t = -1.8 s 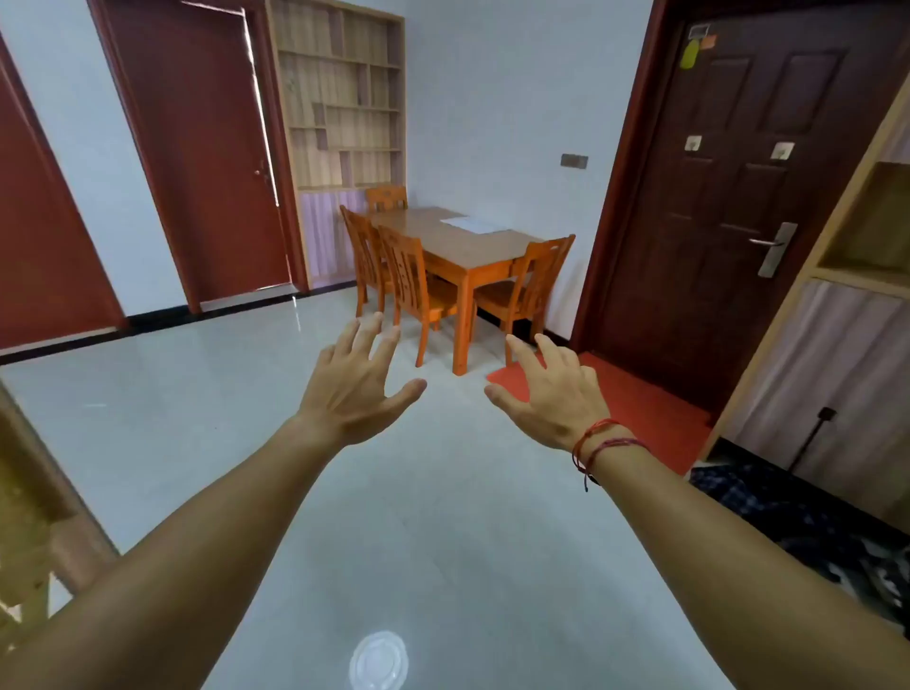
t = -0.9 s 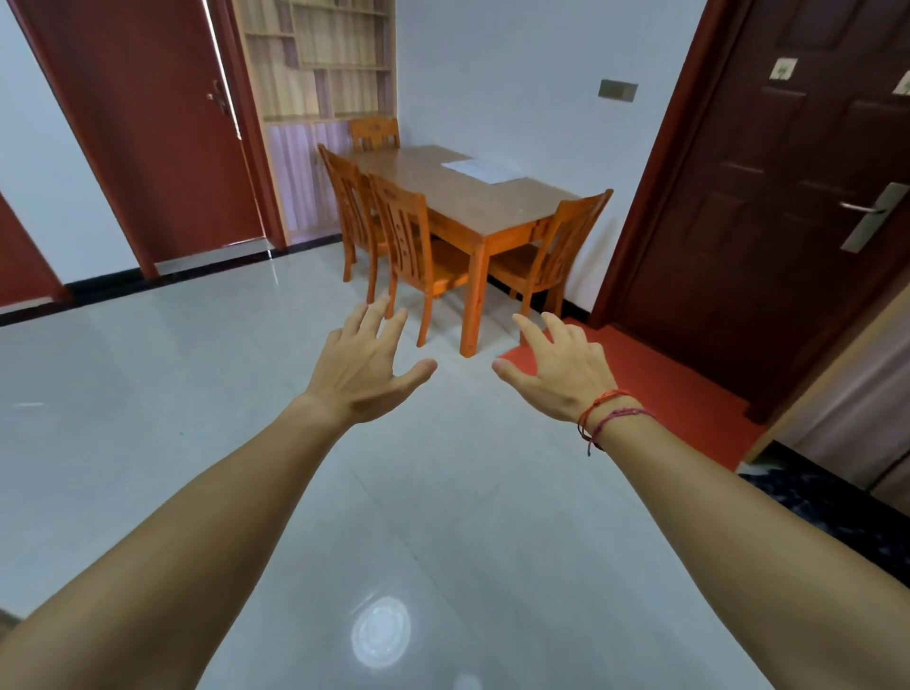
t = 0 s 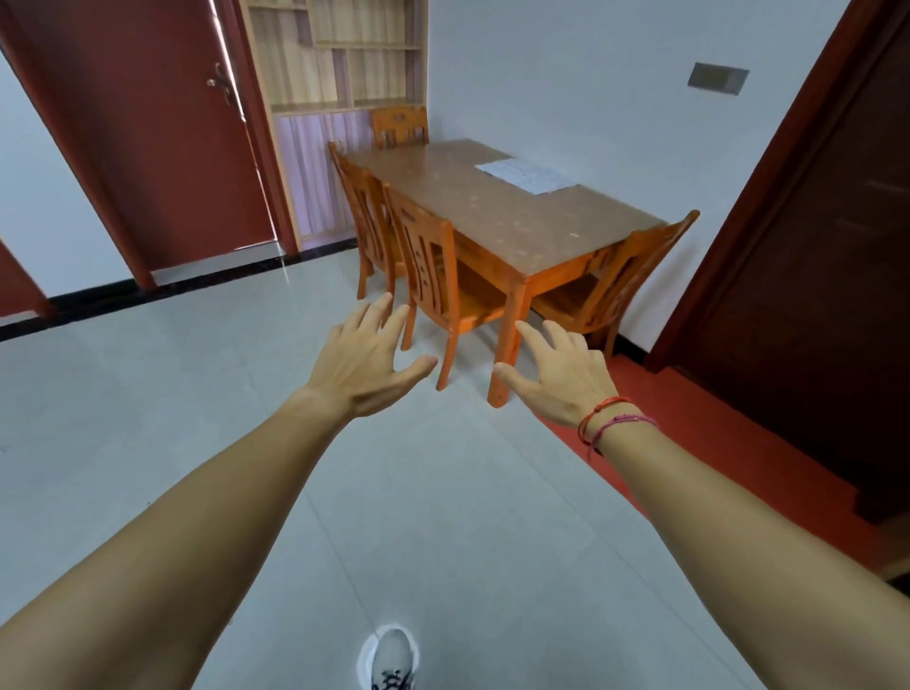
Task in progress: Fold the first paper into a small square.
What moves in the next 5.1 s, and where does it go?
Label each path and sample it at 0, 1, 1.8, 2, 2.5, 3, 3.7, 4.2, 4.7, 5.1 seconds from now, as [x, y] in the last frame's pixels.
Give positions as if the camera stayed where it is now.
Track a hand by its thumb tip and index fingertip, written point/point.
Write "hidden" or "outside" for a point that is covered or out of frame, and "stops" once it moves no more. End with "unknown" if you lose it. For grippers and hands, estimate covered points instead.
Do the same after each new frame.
left hand: [432, 354]/[401, 306] [431, 186]/[419, 168] [454, 153]/[447, 142] [457, 150]/[453, 141] [473, 152]/[470, 145] [500, 150]/[497, 142] [515, 173]/[515, 168] [529, 186]/[529, 181] [531, 189]/[531, 188] [523, 186]/[526, 188]
right hand: [498, 362]/[520, 321] [468, 200]/[484, 188] [482, 163]/[496, 156] [487, 154]/[501, 147] [500, 155]/[513, 147] [519, 154]/[531, 150] [524, 173]/[534, 171] [528, 184]/[538, 182] [530, 191]/[541, 186] [532, 191]/[539, 183]

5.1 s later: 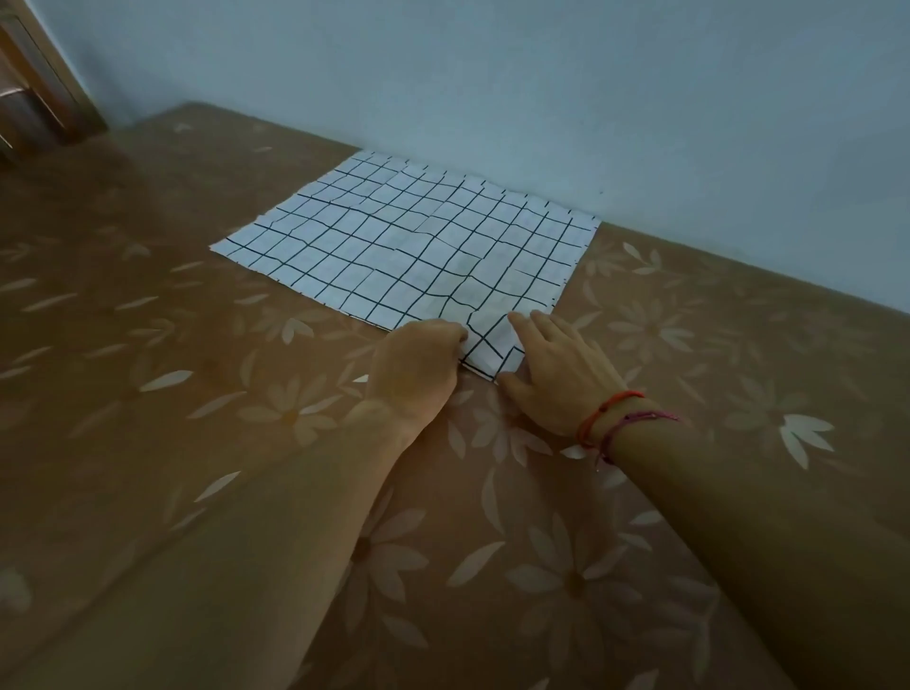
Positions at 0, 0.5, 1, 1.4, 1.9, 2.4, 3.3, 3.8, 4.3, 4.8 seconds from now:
white grid-patterned sheet: [415, 252] [404, 275] [350, 337] [358, 436] outside outside outside outside outside outside
left hand: [450, 342]/[458, 340] [410, 344]/[435, 325] [202, 493]/[249, 472] outside outside unknown
right hand: [499, 368]/[511, 307] [523, 348]/[520, 300] [601, 451]/[613, 460] [671, 602]/[668, 574] outside unknown

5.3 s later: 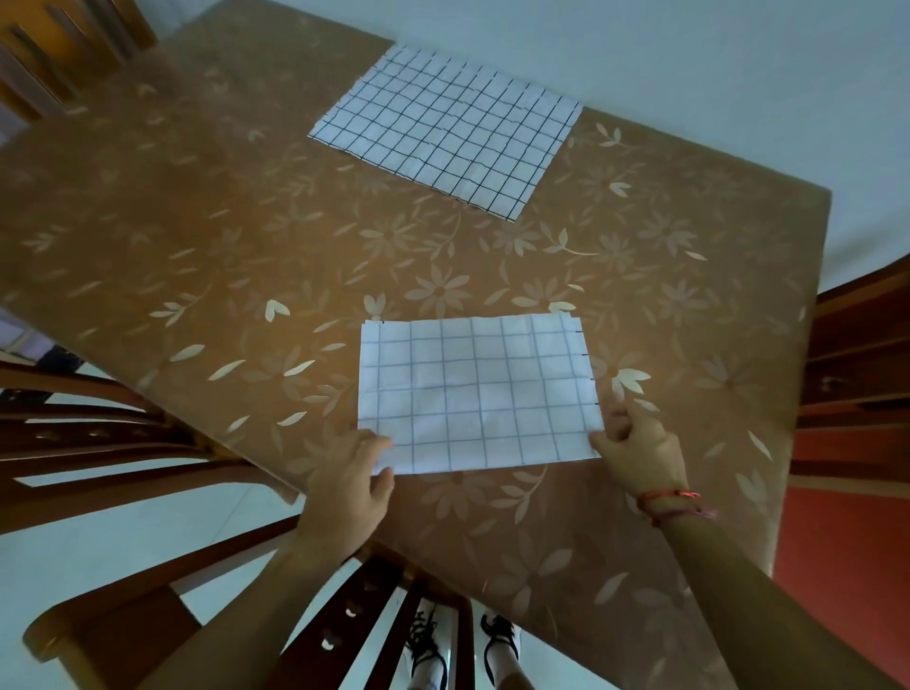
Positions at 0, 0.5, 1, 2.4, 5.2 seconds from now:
white grid-patterned sheet: [478, 393] [480, 393] [479, 394] [479, 396] [489, 447]
left hand: [387, 472]/[388, 445] [468, 513]/[463, 456] [465, 509]/[468, 456] [452, 494]/[449, 445] [416, 516]/[443, 482]
right hand: [590, 435]/[604, 420] [476, 508]/[494, 456] [466, 515]/[480, 463] [586, 450]/[597, 438] [603, 523]/[601, 521]

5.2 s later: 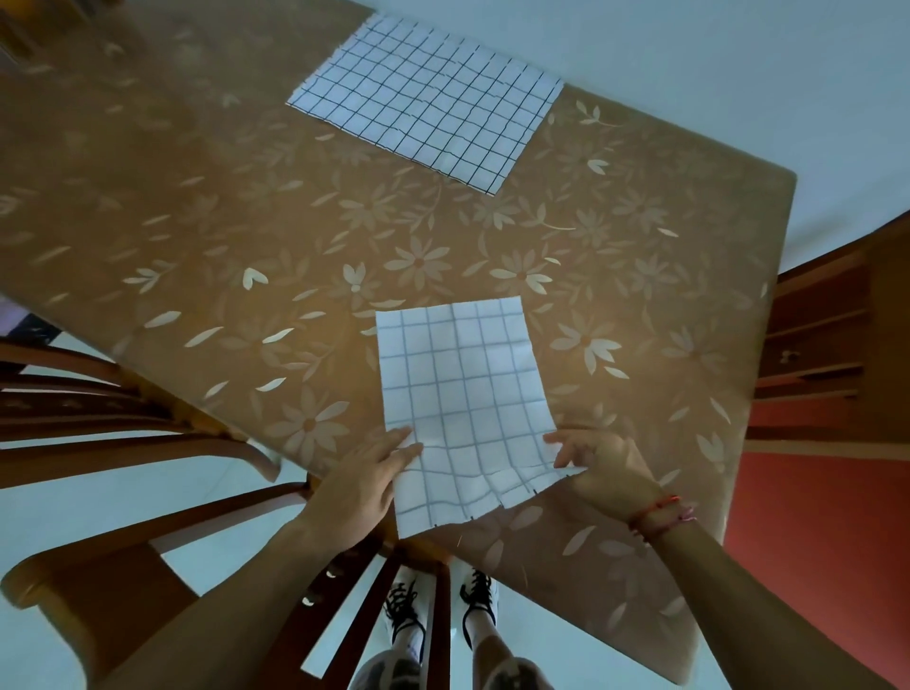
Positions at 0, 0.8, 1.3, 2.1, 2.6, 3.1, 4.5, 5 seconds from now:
white grid-patterned sheet: [465, 410] [468, 384] [464, 378] stops
left hand: [394, 475]/[421, 443] [389, 411]/[369, 442] [396, 399]/[391, 380] [414, 414]/[414, 384] [453, 486]/[444, 432] [443, 473]/[431, 425] [420, 471]/[411, 425] [419, 473]/[412, 427]
right hand: [571, 479]/[570, 476] [532, 438]/[529, 424] [524, 402]/[531, 408] [530, 381]/[548, 371] [460, 457]/[464, 430] [446, 468]/[462, 432] [513, 457]/[525, 422] [549, 398]/[548, 412]

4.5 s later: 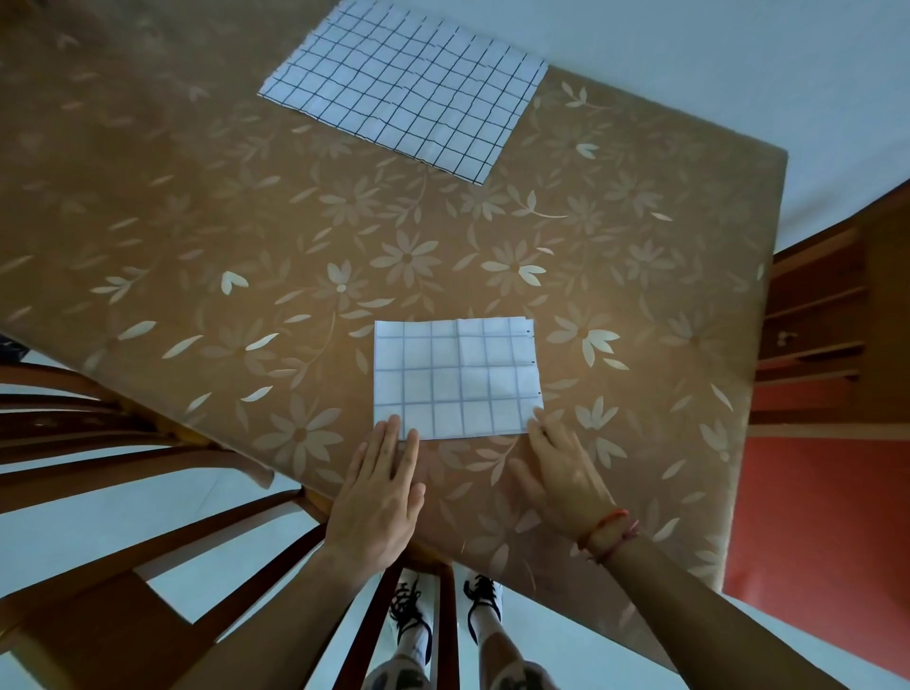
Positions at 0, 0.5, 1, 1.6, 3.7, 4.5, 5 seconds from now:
white grid-patterned sheet: [458, 378] [458, 377] [458, 377] [459, 376] [479, 428] [475, 408] [476, 408]
left hand: [419, 478]/[408, 430] [418, 479]/[409, 432] [417, 481]/[410, 428] [413, 476]/[410, 427] [418, 488]/[422, 467] [419, 432]/[418, 407] [428, 430]/[425, 390]
right hand: [515, 458]/[526, 420] [550, 395]/[549, 410] [526, 383]/[539, 395] [518, 376]/[533, 377] [593, 492]/[589, 464] [527, 415]/[533, 398] [532, 413]/[539, 400]

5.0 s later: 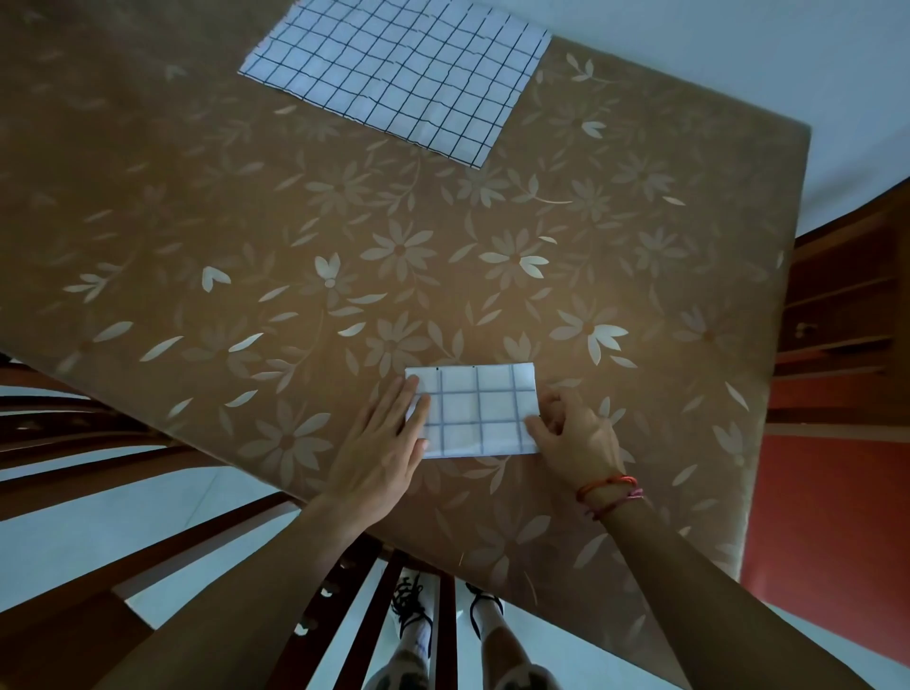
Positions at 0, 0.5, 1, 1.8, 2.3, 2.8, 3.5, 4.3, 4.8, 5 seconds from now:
white grid-patterned sheet: [473, 411] [476, 407] [476, 408] [475, 408] [473, 407] [474, 409] [478, 403] [478, 432] stops
left hand: [422, 436]/[419, 393] [425, 427]/[415, 382] [420, 426]/[411, 381] [421, 428]/[412, 382] [421, 429]/[411, 381] [421, 428]/[411, 380] [430, 431]/[420, 382] [430, 495]/[437, 463] [434, 483]/[431, 475] [434, 469]/[429, 471]
right hand: [533, 416]/[541, 402] [418, 479]/[439, 434] [438, 493]/[470, 428] [514, 384]/[518, 352] unknown

